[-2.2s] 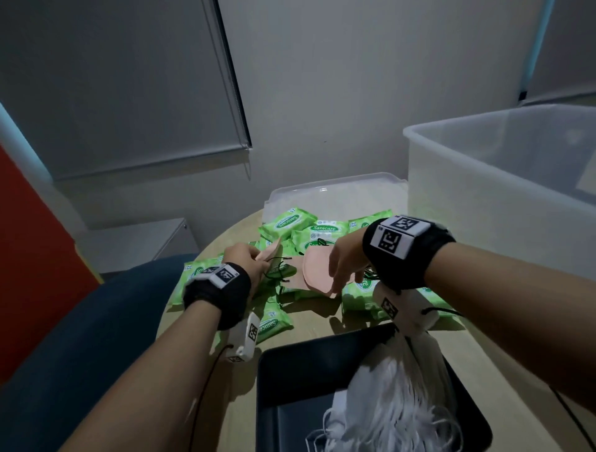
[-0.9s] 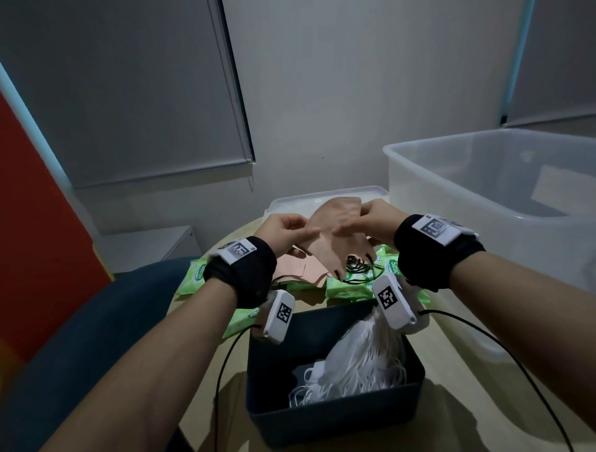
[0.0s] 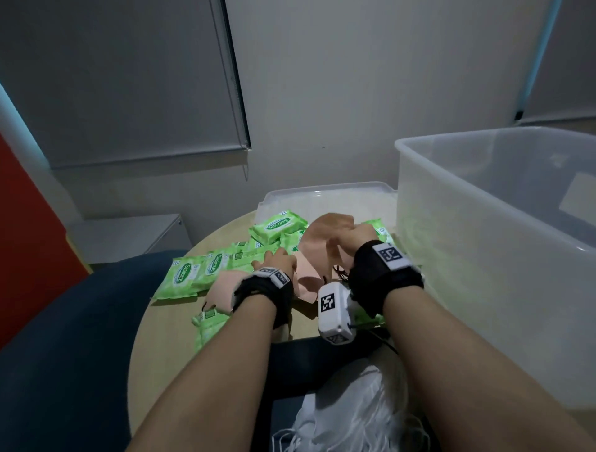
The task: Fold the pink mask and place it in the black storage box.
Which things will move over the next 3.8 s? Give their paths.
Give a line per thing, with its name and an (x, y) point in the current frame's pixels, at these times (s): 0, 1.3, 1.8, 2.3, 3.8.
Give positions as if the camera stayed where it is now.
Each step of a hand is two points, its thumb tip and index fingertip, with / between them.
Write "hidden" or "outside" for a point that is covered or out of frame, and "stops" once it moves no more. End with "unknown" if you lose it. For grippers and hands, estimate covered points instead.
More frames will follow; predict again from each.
stack of pink masks: (323, 240) (319, 251) (315, 256) (319, 257) (332, 233)
pink mask: (223, 289) (223, 289) (223, 289) (213, 288) (314, 257)
left hand: (291, 285)/(293, 274) (310, 240)/(312, 236) (270, 270)/(252, 255) (251, 282)/(238, 268) (309, 247)/(316, 248)
right hand: (329, 245)/(339, 241) (322, 248)/(310, 245) (332, 252)/(331, 254) (336, 251)/(331, 250) (350, 232)/(341, 222)

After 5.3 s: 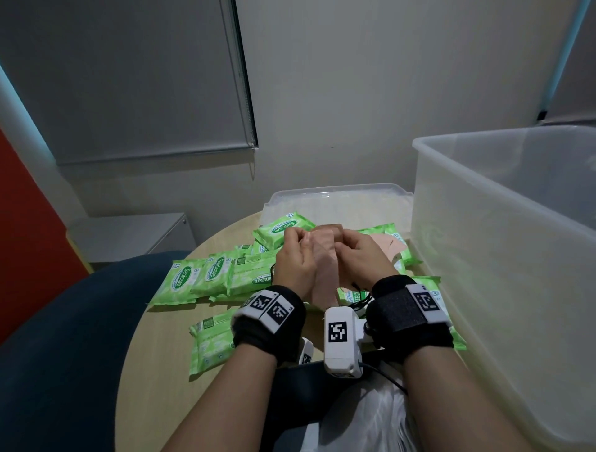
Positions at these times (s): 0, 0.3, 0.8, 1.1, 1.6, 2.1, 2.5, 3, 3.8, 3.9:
stack of pink masks: (324, 261) (319, 269) (293, 229) (277, 225) (274, 221) (275, 221) (281, 217) (286, 191) (307, 242) (316, 243)
pink mask: hidden hidden (325, 270) (325, 270) (325, 270) (309, 269) (326, 255) (361, 235) (393, 261) (391, 255)
left hand: (309, 235)/(308, 240) (309, 226)/(304, 225) (278, 230)/(276, 229) (253, 232)/(250, 223) (256, 235)/(250, 220) (259, 233)/(255, 220) (264, 226)/(257, 213) (258, 176)/(262, 172) (306, 214)/(300, 208) (313, 214)/(314, 209)
right hand: (333, 243)/(319, 241) (314, 265)/(303, 258) (368, 245)/(362, 228) (357, 261)/(347, 257) (330, 255)/(335, 247) (318, 285)/(320, 269) (325, 253)/(339, 254) (366, 214)/(366, 205) (409, 239)/(405, 247) (397, 230)/(393, 231)

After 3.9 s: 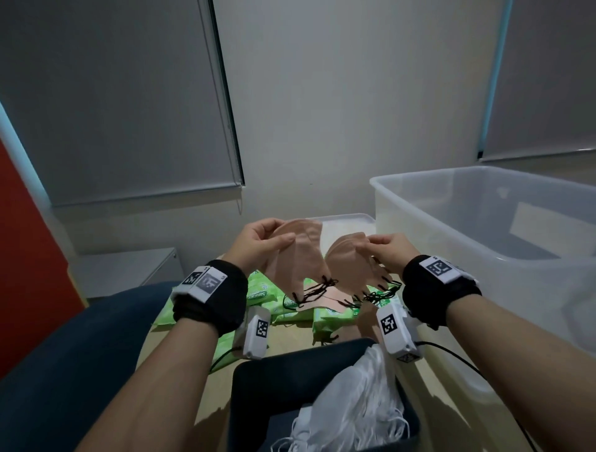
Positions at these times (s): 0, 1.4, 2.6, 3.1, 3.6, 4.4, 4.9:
stack of pink masks: (296, 256) (324, 265) (277, 376) (301, 392) (348, 386) (343, 399) (343, 391)
bundle of white masks: (355, 405) (355, 405) (360, 416) (371, 414) (375, 393) (380, 390) (377, 396)
left hand: (293, 235)/(294, 231) (308, 238)/(307, 237) (285, 358)/(300, 360) (306, 362)/(320, 365) (348, 392)/(342, 369) (383, 396)/(371, 344) (357, 391)/(363, 349)
right hand: (355, 246)/(353, 246) (329, 232)/(328, 233) (380, 407)/(328, 411) (352, 403)/(341, 401) (393, 336)/(355, 334) (381, 382)/(372, 357) (369, 360)/(365, 344)

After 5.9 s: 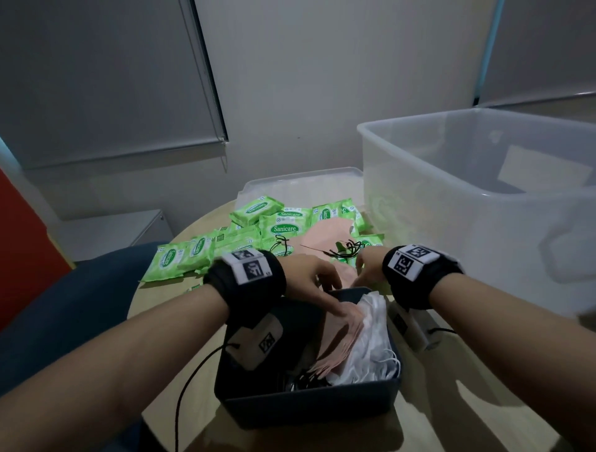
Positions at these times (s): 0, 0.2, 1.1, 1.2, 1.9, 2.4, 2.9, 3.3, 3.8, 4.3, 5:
small stack of pink masks: (328, 236) (328, 236) (326, 235) (324, 236) (314, 216) (301, 204) (296, 210) (297, 205) (294, 188) (291, 198) (285, 177)
left hand: (346, 308)/(338, 288) (325, 246)/(318, 248) (287, 214)/(279, 215) (289, 213)/(280, 217) (314, 190)/(307, 201) (303, 191)/(297, 186) (288, 192)/(283, 189) (293, 182)/(291, 179) (282, 162)/(274, 163) (281, 163)/(282, 163) (263, 137)/(263, 153)
right hand: (346, 291)/(366, 285) (349, 281)/(351, 278) (335, 232)/(353, 231) (333, 238)/(350, 240) (334, 225)/(328, 220) (323, 214)/(314, 207) (311, 203)/(307, 200) (305, 193)/(310, 192) (308, 190)/(298, 179) (299, 180)/(295, 188) (304, 176)/(300, 175)

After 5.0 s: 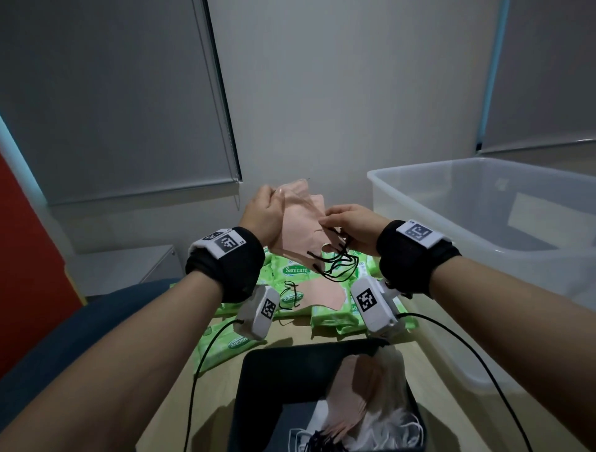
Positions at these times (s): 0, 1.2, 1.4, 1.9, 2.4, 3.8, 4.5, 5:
small stack of pink masks: (302, 226) (278, 260) (275, 272) (290, 240) (265, 327) (353, 395) (348, 394) (340, 389)
pink mask: (321, 294) (312, 285) (310, 269) hidden hidden hidden hidden hidden
left hand: (281, 188)/(282, 202) (293, 247)/(288, 246) (296, 268)/(293, 258) (302, 210)/(284, 205) (265, 301)/(280, 305) (350, 366)/(339, 352) (336, 385)/(321, 376) (292, 364)/(267, 345)
right hand: (320, 224)/(316, 225) (321, 291)/(324, 286) (305, 256)/(306, 257) (297, 253)/(291, 249) (356, 320)/(347, 310) (376, 351)/(363, 351) (354, 323)/(365, 343) (403, 388)/(373, 347)

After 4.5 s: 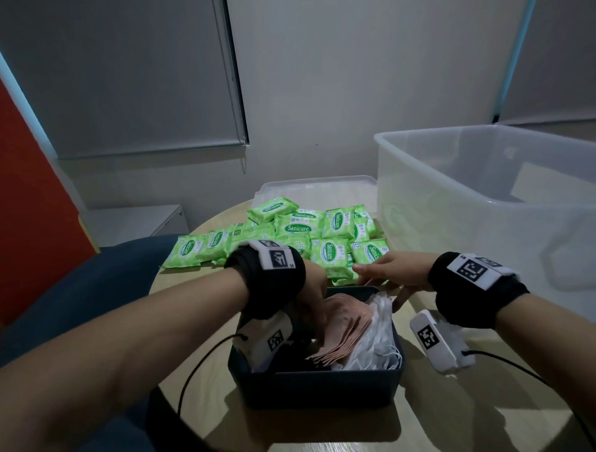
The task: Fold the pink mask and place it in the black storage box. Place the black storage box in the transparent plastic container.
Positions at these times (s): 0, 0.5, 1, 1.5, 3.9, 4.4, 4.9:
stack of pink masks: (352, 326) (352, 326) (352, 326) (341, 309) hidden hidden (553, 240)
small stack of pink masks: (337, 326) (330, 321) (330, 321) (325, 307) hidden hidden (528, 240)
black storage box: (317, 352) (317, 352) (315, 339) (314, 320) hidden hidden (538, 249)
bundle of white masks: (377, 337) (377, 337) (377, 337) (372, 318) hidden hidden (594, 238)
left hand: (327, 321)/(314, 315) (288, 303)/(267, 284) (263, 327)/(233, 334) (253, 299)/(242, 296) unknown
right hand: (348, 268)/(357, 289) (386, 319)/(364, 293) (371, 324)/(386, 320) (371, 308)/(386, 322) outside/(578, 129) outside (558, 134)/(575, 128)

